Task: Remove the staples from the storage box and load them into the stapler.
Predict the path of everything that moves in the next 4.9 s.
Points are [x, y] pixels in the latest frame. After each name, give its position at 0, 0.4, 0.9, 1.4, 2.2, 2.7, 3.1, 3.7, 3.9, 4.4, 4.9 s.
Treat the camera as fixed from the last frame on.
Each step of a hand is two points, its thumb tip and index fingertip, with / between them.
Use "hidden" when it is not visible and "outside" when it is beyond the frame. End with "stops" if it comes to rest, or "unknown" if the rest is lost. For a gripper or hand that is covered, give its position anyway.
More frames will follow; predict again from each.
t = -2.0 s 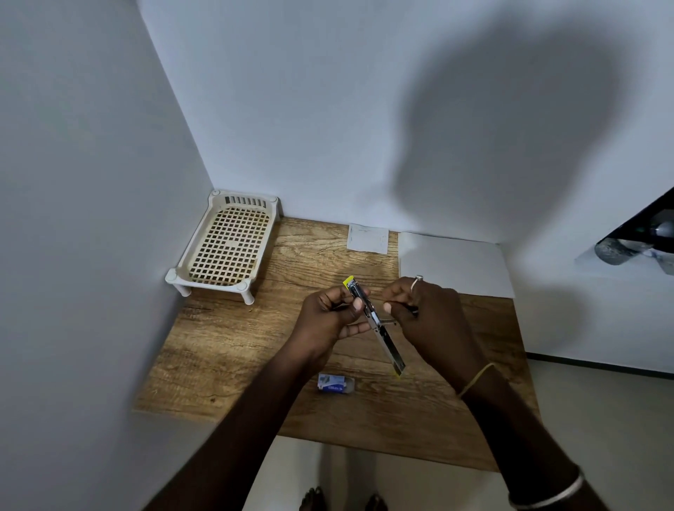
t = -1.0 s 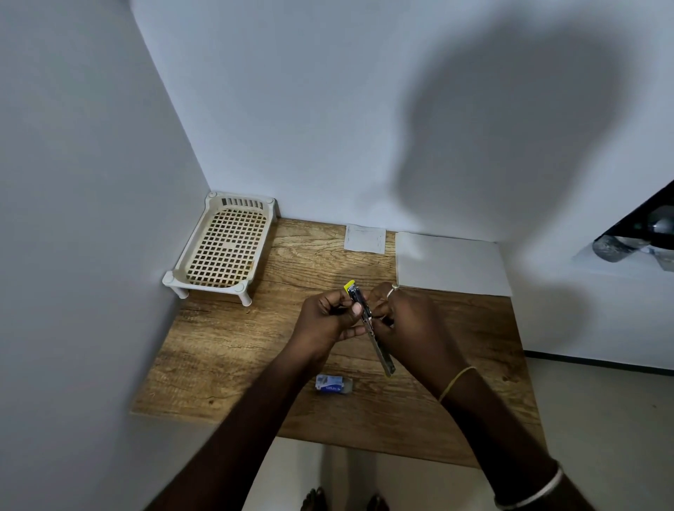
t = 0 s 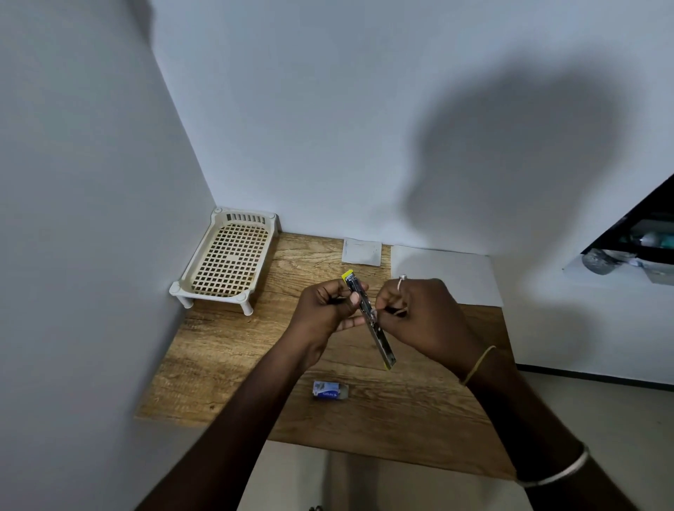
small metal stapler with yellow tips: [370, 317] [370, 295] [367, 296] [363, 298] [364, 303] [368, 302] [368, 301] [363, 293] stops
left hand: [358, 300]/[367, 293] [358, 276]/[363, 269] [351, 272]/[356, 267] [349, 278]/[354, 270] [350, 281]/[356, 277] [353, 284]/[356, 284] [354, 286]/[355, 288] [352, 293]/[356, 281] [350, 287]/[354, 277] stops
right hand: [380, 316]/[379, 314] [379, 282]/[370, 277] [364, 284]/[363, 277] [365, 279]/[372, 279] [366, 279]/[377, 270] [355, 297]/[361, 269] [361, 299]/[362, 274] [354, 300]/[360, 280] [352, 297]/[358, 280] [371, 299]/[362, 300] [365, 299]/[364, 292]

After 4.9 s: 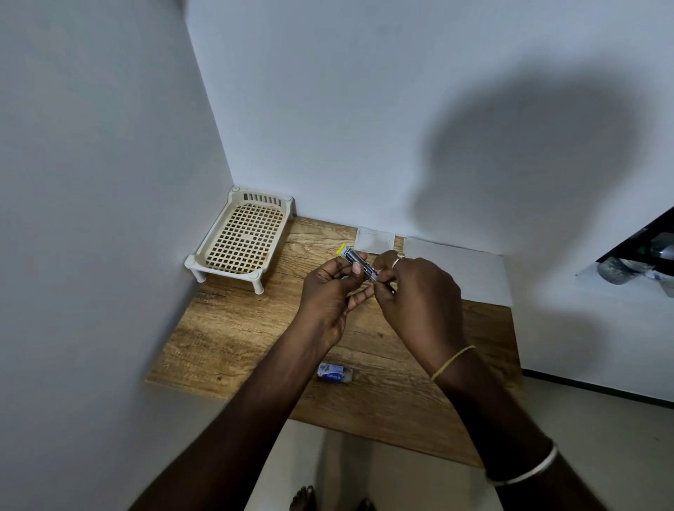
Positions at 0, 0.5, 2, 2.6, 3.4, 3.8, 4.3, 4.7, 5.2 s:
small metal stapler with yellow tips: [375, 277] [382, 288] [382, 298] [386, 305] [389, 314] [389, 313] [397, 320] [400, 323] [395, 328]
left hand: [363, 267]/[368, 259] [365, 270]/[370, 264] [369, 284]/[368, 280] [371, 290]/[372, 284] [373, 292]/[373, 291] [374, 290]/[380, 286] [378, 300]/[380, 296] [383, 301]/[383, 298] [378, 313]/[381, 303]
right hand: [380, 282]/[379, 276] [375, 288]/[385, 263] [370, 291]/[365, 277] [383, 288]/[369, 275] [385, 292]/[375, 292] [386, 294]/[372, 284] [396, 307]/[386, 298] [396, 301]/[389, 297] [385, 285]/[381, 284]

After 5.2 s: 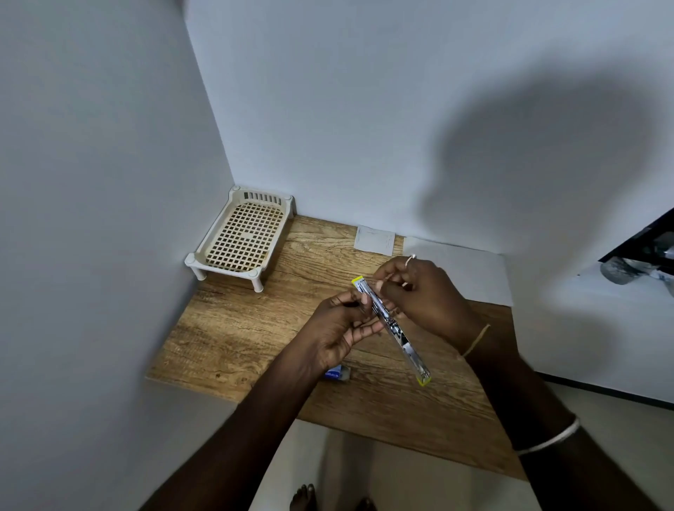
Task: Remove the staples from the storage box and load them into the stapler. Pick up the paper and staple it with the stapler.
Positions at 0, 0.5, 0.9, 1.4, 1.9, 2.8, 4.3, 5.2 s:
small metal stapler with yellow tips: [391, 326] [375, 288] [371, 273] [373, 276] [368, 260] [362, 273] [385, 326] [381, 334]
left hand: [374, 311]/[377, 301] [366, 288]/[369, 280] [363, 275]/[366, 267] [357, 274]/[356, 262] [345, 263]/[340, 254] [344, 257]/[369, 267] [373, 342]/[373, 314] [363, 325]/[353, 284]
right hand: [381, 283]/[376, 281] [377, 284]/[379, 276] [371, 270]/[366, 260] [371, 285]/[382, 258] [409, 266]/[420, 246] [363, 271]/[358, 275] [388, 339]/[380, 323] [379, 322]/[391, 294]

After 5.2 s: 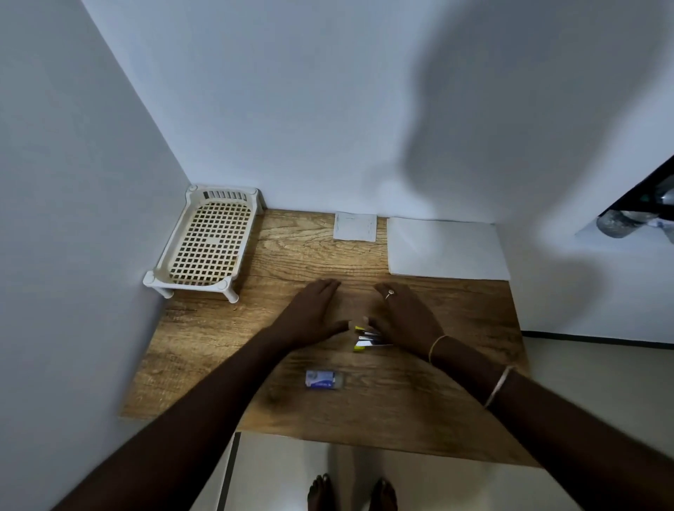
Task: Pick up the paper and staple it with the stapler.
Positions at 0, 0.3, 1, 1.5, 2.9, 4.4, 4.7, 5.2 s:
small metal stapler with yellow tips: [371, 338] [371, 338] [371, 338] [371, 338] [371, 338] [351, 275] [351, 270] [348, 270]
small white folded paper: [355, 227] [355, 227] [354, 238] [354, 289] [358, 243] [347, 217] [351, 219] [354, 228]
left hand: [351, 325]/[336, 280] [337, 281]/[335, 234] [344, 293]/[339, 246] [337, 339]/[337, 299] [342, 254]/[341, 256] [332, 235]/[329, 237] [334, 237]/[333, 238] [338, 243]/[340, 244]
right hand: [368, 320]/[378, 286] [360, 272]/[372, 233] [356, 266]/[363, 247] [359, 320]/[362, 301] [386, 257]/[389, 253] [350, 266]/[340, 266] [348, 261]/[339, 261] [344, 258]/[338, 262]

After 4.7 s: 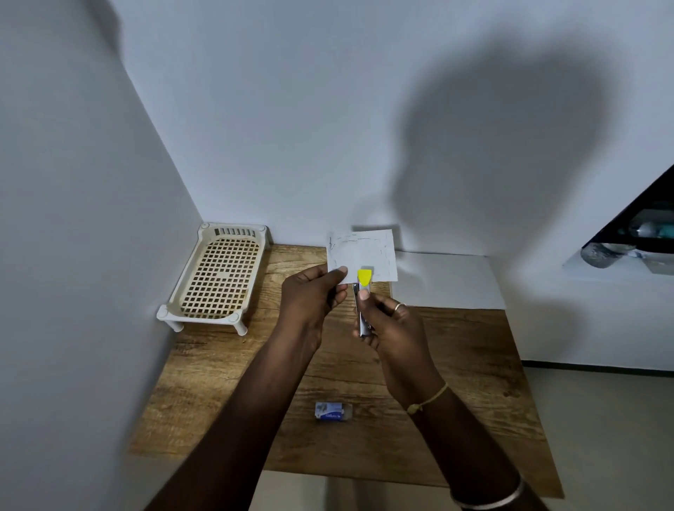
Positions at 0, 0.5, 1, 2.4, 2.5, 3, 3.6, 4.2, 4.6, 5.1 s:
small metal stapler with yellow tips: [363, 302] [361, 302] [364, 301] [371, 311] [372, 305] [370, 297] [366, 295] [381, 348] [375, 368] [375, 375]
small white folded paper: [361, 256] [364, 264] [365, 259] [373, 269] [374, 262] [374, 255] [368, 249] [358, 257] [358, 263] [359, 267]
left hand: [346, 272]/[345, 273] [350, 277]/[351, 278] [351, 277]/[350, 276] [374, 279]/[364, 277] [374, 274]/[366, 273] [362, 267]/[362, 272] [356, 261]/[354, 263] [345, 266]/[343, 269] [346, 273]/[343, 275] [347, 276]/[345, 277]
right hand: [360, 294]/[352, 294] [356, 291]/[351, 295] [357, 292]/[356, 292] [363, 301]/[364, 302] [365, 294]/[365, 294] [362, 288]/[364, 284] [360, 285]/[359, 281] [383, 358]/[379, 340] [379, 374]/[373, 356] [375, 384]/[371, 365]

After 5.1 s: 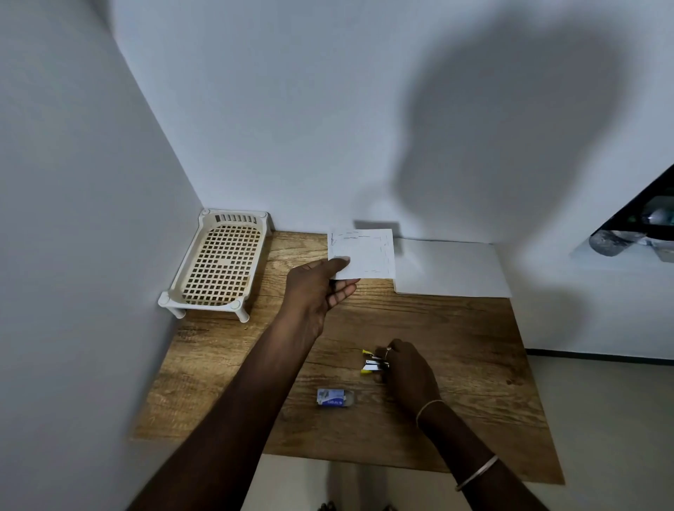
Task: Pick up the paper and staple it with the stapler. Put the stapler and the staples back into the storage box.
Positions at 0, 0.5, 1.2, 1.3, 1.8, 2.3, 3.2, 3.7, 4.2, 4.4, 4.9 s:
small white folded paper: [361, 254] [366, 250] [373, 254] [371, 257] [362, 302] [362, 311] [361, 274] [365, 246] stops
left hand: [350, 263]/[347, 265] [353, 258]/[350, 260] [350, 260]/[346, 263] [349, 264]/[346, 266] [344, 312]/[340, 314] [344, 318]/[337, 317] [352, 306]/[347, 283] [359, 273]/[353, 253] [347, 282]/[348, 258] [347, 331]/[350, 307] [332, 427]/[340, 374]
right hand: [377, 371]/[373, 352] [418, 250]/[400, 267] [400, 261]/[401, 261] [396, 267]/[397, 266] [384, 308]/[384, 313] [384, 320]/[388, 323] [356, 306]/[363, 288] [363, 271]/[369, 257] [379, 282]/[381, 264] [376, 351]/[373, 331] [370, 432]/[363, 412]

